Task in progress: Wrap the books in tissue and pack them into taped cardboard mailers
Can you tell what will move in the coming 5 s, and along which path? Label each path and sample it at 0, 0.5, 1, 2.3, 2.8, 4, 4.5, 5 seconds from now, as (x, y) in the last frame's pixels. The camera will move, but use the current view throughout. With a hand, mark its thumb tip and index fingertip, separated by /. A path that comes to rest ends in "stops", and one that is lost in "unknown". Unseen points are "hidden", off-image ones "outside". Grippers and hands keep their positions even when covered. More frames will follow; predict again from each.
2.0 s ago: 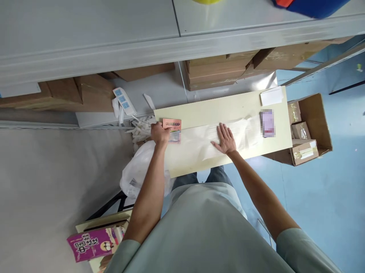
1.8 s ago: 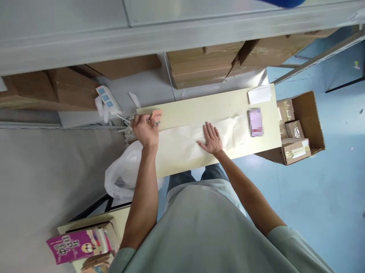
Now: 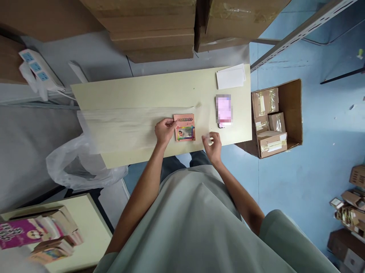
small salmon-pink book: (184, 127) (183, 124) (182, 125) (168, 131) (165, 130) (169, 123) (169, 127) (189, 123)
white tissue wrapping sheet: (148, 129) (143, 130) (143, 130) (137, 134) (135, 131) (170, 122) (169, 127) (188, 124)
left hand: (177, 121)/(175, 122) (177, 128)/(174, 125) (186, 132)/(182, 129) (170, 141)/(175, 143) (168, 143)/(172, 153) (169, 137)/(167, 124) (165, 140)/(162, 128) (185, 134)/(185, 121)
right hand: (203, 136)/(205, 138) (181, 144)/(180, 142) (181, 117)/(179, 117) (169, 115)/(173, 116) (170, 111)/(169, 106) (169, 136)/(169, 134) (179, 130)/(177, 125) (198, 123)/(199, 125)

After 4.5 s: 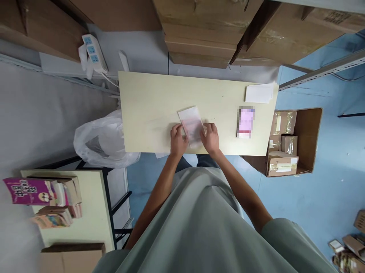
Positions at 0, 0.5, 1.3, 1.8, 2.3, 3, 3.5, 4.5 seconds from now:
small salmon-pink book: (192, 126) (212, 127) (204, 126) (204, 127) (189, 127) (191, 131) (147, 108) (140, 104)
white tissue wrapping sheet: (191, 126) (211, 127) (200, 123) (201, 125) (189, 127) (191, 131) (147, 108) (140, 104)
left hand: (185, 137)/(185, 125) (204, 136)/(206, 124) (194, 141)/(195, 128) (197, 139)/(197, 126) (182, 140)/(181, 128) (187, 143)/(188, 136) (141, 124)/(145, 113) (133, 176)/(136, 168)
right hand: (200, 131)/(199, 126) (221, 128)/(220, 130) (197, 133)/(196, 131) (216, 133)/(215, 131) (191, 141)/(190, 139) (204, 138)/(202, 132) (163, 120)/(162, 114) (167, 154)/(165, 151)

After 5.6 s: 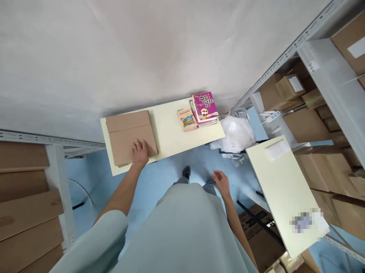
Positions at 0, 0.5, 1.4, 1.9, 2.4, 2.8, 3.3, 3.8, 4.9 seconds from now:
brown cardboard mailer box: (131, 136) (133, 133) (139, 124) (264, 162) (307, 188) (308, 186) (321, 180) (324, 186) (320, 205)
right hand: (213, 173)/(213, 172) (207, 170)/(207, 168) (218, 169)/(215, 166) (298, 185)/(288, 177) (325, 211)/(318, 206) (317, 208)/(320, 208) (344, 206)/(330, 203) (349, 210)/(334, 209) (353, 217)/(330, 204)

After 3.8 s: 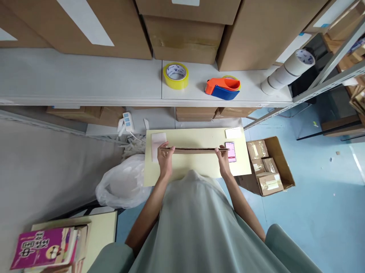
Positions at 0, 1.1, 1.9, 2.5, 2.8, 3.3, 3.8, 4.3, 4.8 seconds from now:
brown cardboard mailer box: (194, 151) (216, 156) (203, 157) (204, 156) (202, 154) (200, 154) stops
left hand: (173, 146)/(168, 143) (205, 159)/(204, 153) (193, 163)/(191, 152) (190, 164)/(190, 157) (189, 158)/(184, 149) (182, 160)/(180, 154) (188, 159)/(189, 155) (193, 161)/(188, 149) (185, 156)/(180, 158)
right hand: (217, 148)/(220, 144) (223, 146)/(216, 144) (215, 158)/(219, 154) (216, 155)/(218, 148) (217, 153)/(219, 143) (218, 152)/(217, 146) (217, 154)/(215, 149) (208, 154)/(210, 155) (209, 154)/(217, 153)

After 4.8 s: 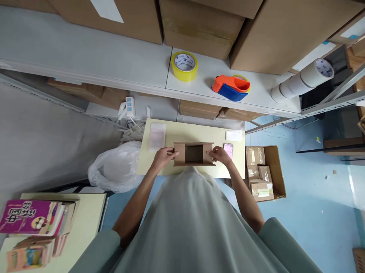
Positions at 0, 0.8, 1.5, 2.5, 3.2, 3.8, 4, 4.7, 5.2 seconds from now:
orange and blue tape dispenser: (231, 87) (231, 87) (231, 87) (231, 87) (231, 87) (231, 87) (231, 87) (228, 88) (221, 91)
left hand: (181, 152)/(176, 152) (180, 153)/(176, 147) (183, 161)/(184, 145) (182, 156)/(187, 157) (183, 154)/(184, 157) (181, 156)/(183, 159) (182, 154)/(184, 158) (199, 117)/(206, 120) (181, 115)/(189, 110)
right hand: (205, 153)/(213, 153) (210, 152)/(215, 151) (209, 161)/(209, 147) (208, 155)/(203, 156) (210, 155)/(205, 157) (209, 156)/(204, 158) (209, 156)/(204, 158) (226, 97)/(232, 84) (217, 101)/(225, 91)

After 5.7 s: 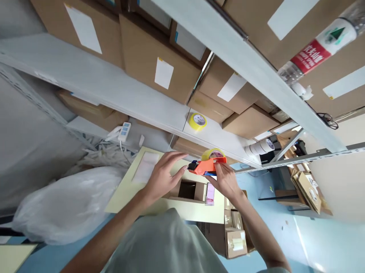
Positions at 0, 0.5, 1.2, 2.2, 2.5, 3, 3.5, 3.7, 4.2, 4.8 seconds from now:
brown cardboard mailer box: (187, 190) (187, 190) (179, 188) (190, 191) (190, 190) (193, 194) (188, 194) (188, 194) (189, 195) (191, 195)
orange and blue tape dispenser: (208, 165) (190, 178) (180, 198) (193, 187) (194, 186) (191, 190) (187, 192) stops
left hand: (185, 165)/(189, 157) (169, 175)/(169, 177) (158, 188)/(158, 194) (168, 182)/(168, 189) (171, 182)/(170, 188) (179, 197)/(174, 178) (183, 203)/(173, 181) (181, 203)/(173, 181) (179, 198)/(183, 185) (178, 192)/(181, 189)
right hand: (204, 174)/(208, 164) (186, 190)/(191, 174) (174, 207)/(181, 189) (182, 188)/(201, 190) (183, 188)/(201, 190) (182, 193)/(200, 195) (177, 194)/(195, 196) (176, 195)/(193, 196) (176, 195)/(193, 196) (178, 194)/(196, 195)

